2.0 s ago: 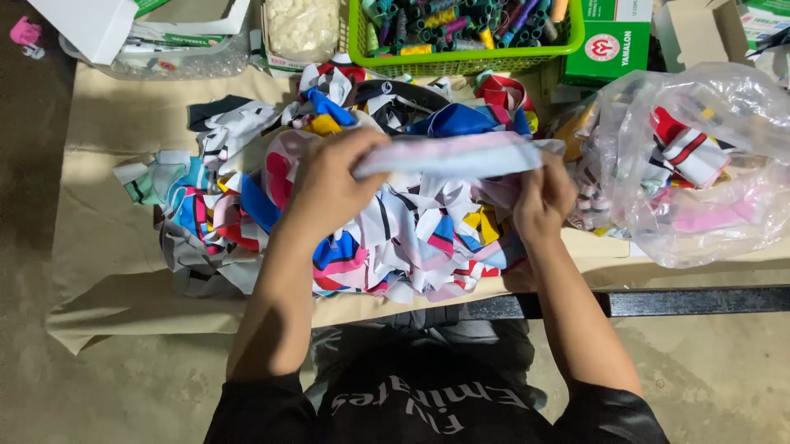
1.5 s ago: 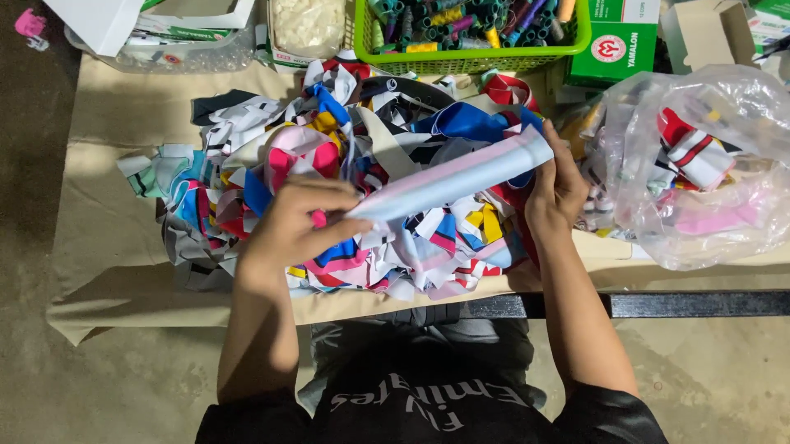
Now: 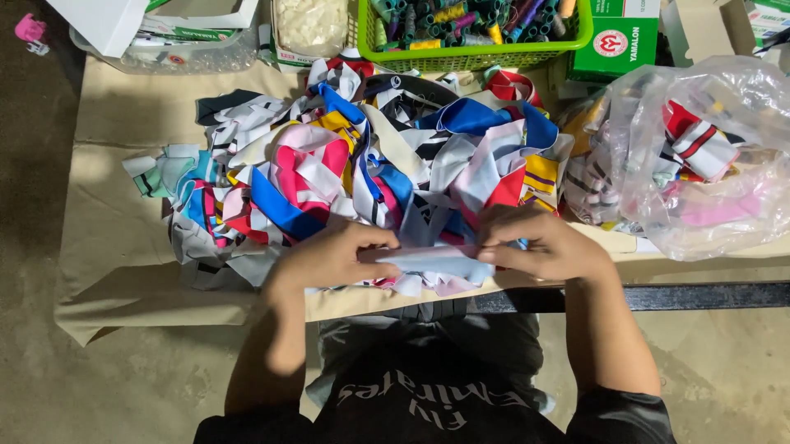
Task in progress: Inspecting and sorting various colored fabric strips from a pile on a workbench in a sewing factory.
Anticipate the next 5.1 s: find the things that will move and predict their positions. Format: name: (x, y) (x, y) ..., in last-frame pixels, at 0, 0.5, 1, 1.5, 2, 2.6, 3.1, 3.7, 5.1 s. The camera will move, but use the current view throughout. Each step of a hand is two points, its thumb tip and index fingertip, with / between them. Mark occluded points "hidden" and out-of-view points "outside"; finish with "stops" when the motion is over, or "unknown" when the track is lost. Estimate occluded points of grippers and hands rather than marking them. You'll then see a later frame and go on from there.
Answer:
blue and pink striped fabric strips: (438, 261) (458, 212) (397, 213) (325, 185) (421, 195) (320, 170) (389, 162) (355, 180) (348, 183)
left hand: (395, 274)/(398, 265) (438, 256)/(446, 257) (372, 167)/(394, 160) (124, 128)/(105, 97) (365, 180)/(372, 169) (219, 164)/(220, 124) (378, 153)/(379, 144) (460, 177)/(457, 127) (451, 165)/(423, 177)
right hand: (473, 254)/(486, 269) (476, 199)/(467, 200) (437, 269)/(450, 274) (512, 242)/(498, 239) (486, 218)/(472, 202) (427, 220)/(423, 229) (459, 149)/(463, 157) (472, 143)/(471, 134) (434, 185)/(436, 177)

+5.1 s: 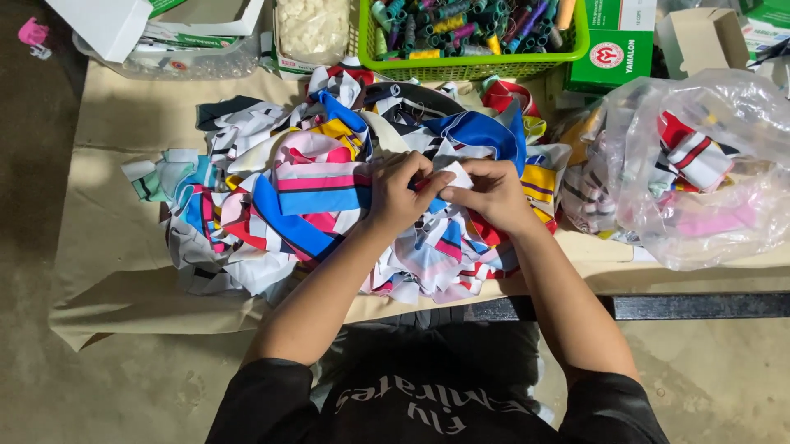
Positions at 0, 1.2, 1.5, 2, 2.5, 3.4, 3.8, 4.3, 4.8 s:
blue and pink striped fabric strips: (352, 187) (423, 169) (413, 202) (383, 134) (366, 129) (392, 115) (357, 121) (390, 150) (388, 153)
left hand: (454, 171)/(425, 182) (294, 238)/(291, 250) (290, 287)/(282, 276) (247, 155)/(234, 155) (216, 123)/(203, 118) (261, 116)/(255, 104) (200, 117)/(183, 110) (352, 97)/(353, 100) (476, 144)/(471, 140)
right hand: (437, 191)/(438, 182) (560, 117)/(556, 123) (551, 116)/(549, 119) (548, 113)/(548, 118) (526, 119)/(524, 119) (550, 116)/(546, 115) (525, 122)/(527, 116) (483, 141)/(484, 136) (474, 143)/(477, 142)

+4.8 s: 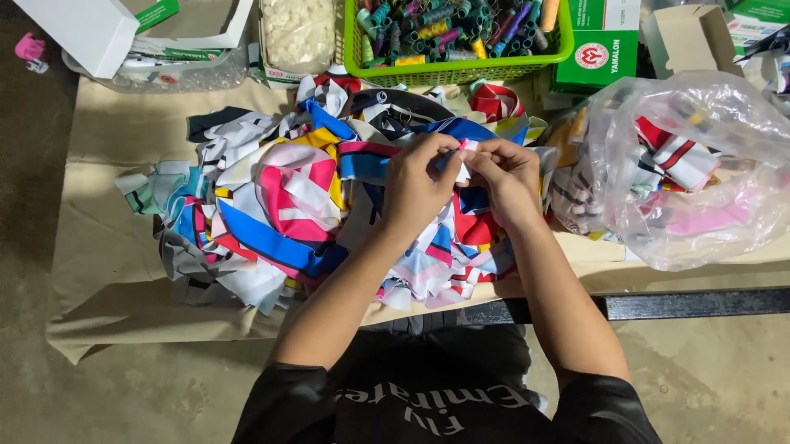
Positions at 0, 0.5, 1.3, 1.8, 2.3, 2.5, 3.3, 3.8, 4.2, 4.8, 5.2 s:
blue and pink striped fabric strips: (377, 162) (372, 161) (432, 173) (420, 153) (437, 151) (445, 146) (437, 151) stops
left hand: (464, 151)/(458, 147) (457, 167)/(456, 157) (413, 170)/(412, 162) (378, 153)/(381, 138) (387, 153)/(393, 136) (383, 149)/(393, 147) (379, 164)/(363, 171) (376, 158)/(365, 160) (390, 171)/(380, 175) (387, 168)/(376, 171) (373, 153)/(367, 165)
right hand: (462, 149)/(466, 148) (460, 157)/(459, 155) (475, 157)/(475, 153) (478, 156)/(477, 144) (511, 144)/(499, 134) (515, 142)/(504, 133) (513, 128)/(501, 126) (512, 130)/(507, 126) (504, 133)/(503, 128) stops

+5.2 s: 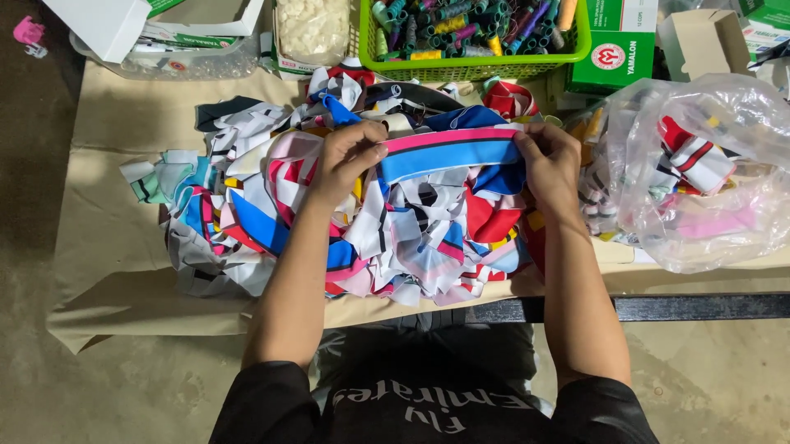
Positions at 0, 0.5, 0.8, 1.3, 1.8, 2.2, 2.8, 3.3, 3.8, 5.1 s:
blue and pink striped fabric strips: (449, 150) (457, 141) (448, 141) (450, 150) (455, 147) (444, 139) (426, 148) (436, 167) (435, 157) (430, 155)
left hand: (388, 146)/(382, 159) (391, 148)/(387, 149) (383, 141)/(380, 132) (392, 147)/(382, 150) (401, 151)/(391, 152) (395, 143)/(387, 134) (403, 158)/(404, 139) (426, 167)/(455, 157) (415, 155)/(433, 144) (413, 150)/(424, 159)
right hand: (519, 133)/(518, 129) (537, 119)/(532, 119) (528, 127)/(524, 127) (518, 135)/(515, 132) (528, 124)/(525, 120) (504, 107)/(496, 105) (450, 130)/(437, 118) (440, 166)/(436, 148) (452, 162)/(446, 152) (424, 166)/(431, 153)

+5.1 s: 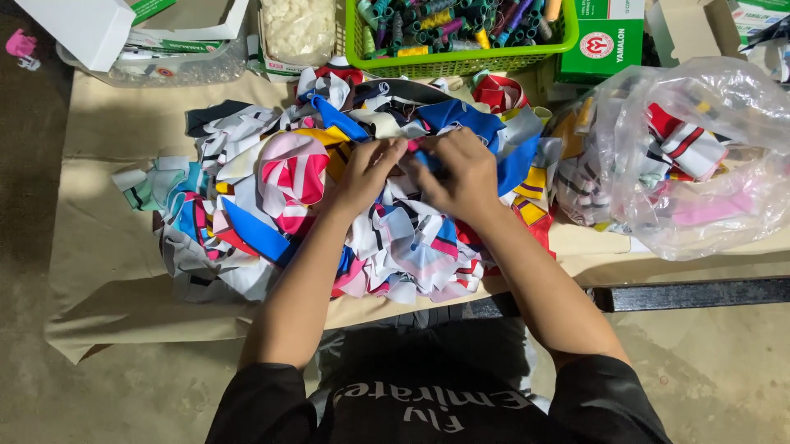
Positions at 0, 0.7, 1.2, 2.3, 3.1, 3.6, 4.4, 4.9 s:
left hand: (400, 147)/(412, 156) (413, 160)/(426, 157) (405, 150)/(417, 148) (417, 155)/(417, 140) (411, 151)/(417, 145) (406, 150)/(413, 144) stops
right hand: (411, 162)/(418, 149) (438, 163)/(435, 156) (425, 159)/(421, 150) (430, 150)/(428, 139) (426, 156)/(416, 149) (422, 156)/(419, 146) (425, 160)/(418, 143) (432, 144)/(419, 136)

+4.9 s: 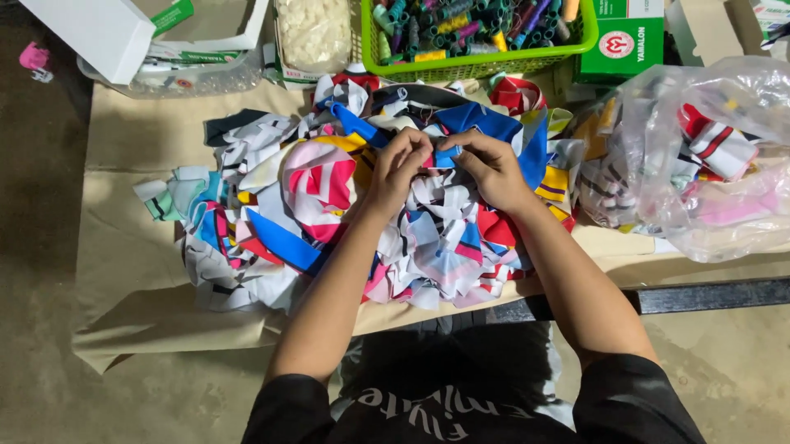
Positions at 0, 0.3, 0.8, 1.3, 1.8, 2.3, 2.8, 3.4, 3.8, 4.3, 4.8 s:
blue and pink striped fabric strips: (441, 157) (432, 157) (436, 146) (786, 174) (690, 133) stops
royal blue fabric strip: (494, 123) (494, 123) (494, 123) (494, 123) (494, 123) (479, 117) (486, 126) (518, 151) (523, 148) hidden hidden
clear plastic bag of fabric pieces: (691, 159) (691, 159) (691, 159) (691, 159) (691, 159) (691, 159) (691, 159) (691, 159) (691, 159) (722, 157) (726, 137)
left hand: (431, 151)/(432, 150) (430, 159)/(426, 154) (433, 152)/(430, 135) (435, 158)/(435, 153) (436, 157)/(437, 155) (434, 151)/(437, 150) (436, 171)/(447, 153) (496, 113)/(515, 108) (519, 107)/(523, 95) (648, 181)/(642, 151) (596, 98)/(609, 79)
right hand: (453, 146)/(440, 139) (447, 151)/(432, 143) (442, 156)/(437, 134) outside (526, 226)/(515, 210) (477, 150)/(490, 128) (446, 190)/(459, 139) (548, 145)/(530, 135) (553, 131)/(544, 125) (521, 143)/(528, 143) (526, 144)/(533, 143)

